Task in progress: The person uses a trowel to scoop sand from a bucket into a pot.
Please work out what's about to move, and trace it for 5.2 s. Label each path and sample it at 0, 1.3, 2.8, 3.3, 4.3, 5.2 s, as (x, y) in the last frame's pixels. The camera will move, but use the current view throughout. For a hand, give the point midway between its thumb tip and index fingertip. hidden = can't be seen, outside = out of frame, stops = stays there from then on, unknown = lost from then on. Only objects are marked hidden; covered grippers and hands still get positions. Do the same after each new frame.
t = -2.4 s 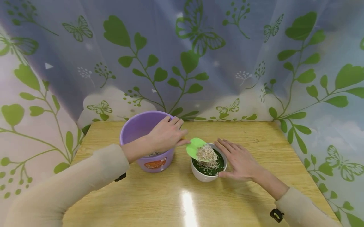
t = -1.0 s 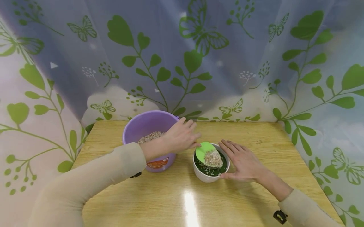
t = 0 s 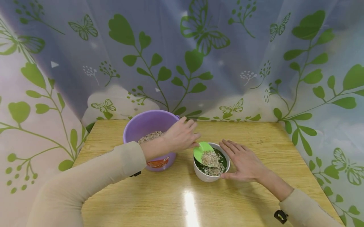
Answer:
green leaf-shaped trowel: (202, 150) (206, 147) (210, 146) (206, 146) (196, 142) (180, 133)
left hand: (196, 139) (198, 138) (204, 137) (199, 136) (187, 132) (170, 126)

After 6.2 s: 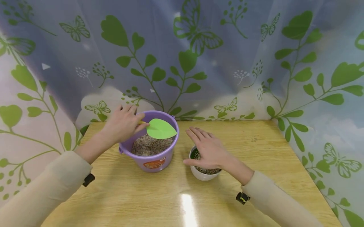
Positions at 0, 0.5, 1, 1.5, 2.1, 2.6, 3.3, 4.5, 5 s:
green leaf-shaped trowel: (156, 127) (151, 127) (148, 123) (145, 130) (144, 132) (139, 129) (136, 130) (138, 132) (140, 135)
left hand: (146, 122) (143, 120) (139, 117) (137, 122) (139, 123) (136, 121) (135, 121) (139, 124) (140, 128)
right hand: (185, 143) (180, 139) (174, 134) (172, 132) stops

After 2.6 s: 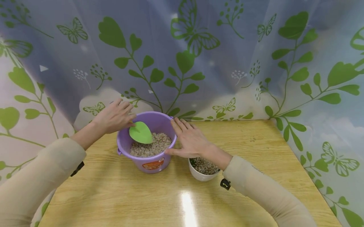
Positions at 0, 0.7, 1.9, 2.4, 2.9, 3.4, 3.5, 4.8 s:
green leaf-shaped trowel: (138, 130) (135, 131) (137, 133) (138, 136) (139, 137) (139, 138) (139, 138) (142, 143)
left hand: (134, 122) (133, 122) (137, 125) (139, 129) (138, 130) (139, 130) (139, 130) (142, 134)

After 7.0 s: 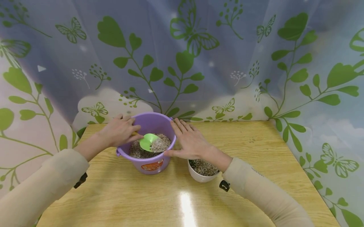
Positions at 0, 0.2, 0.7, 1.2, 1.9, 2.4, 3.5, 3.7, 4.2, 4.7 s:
green leaf-shaped trowel: (147, 141) (147, 140) (146, 138) (145, 133) (150, 133) (155, 133) (172, 137) (176, 138) (185, 140) (191, 142)
left hand: (143, 133) (142, 133) (141, 132) (138, 129) (141, 129) (147, 128) (165, 130) (168, 131) (178, 131) (182, 135)

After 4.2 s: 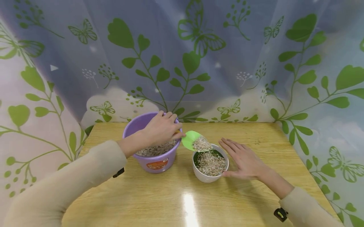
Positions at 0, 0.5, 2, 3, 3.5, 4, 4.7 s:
green leaf-shaped trowel: (190, 139) (196, 142) (202, 144) (204, 145) (200, 143) (196, 141) (197, 141)
left hand: (183, 131) (187, 134) (194, 136) (196, 137) (192, 135) (187, 134) (188, 134)

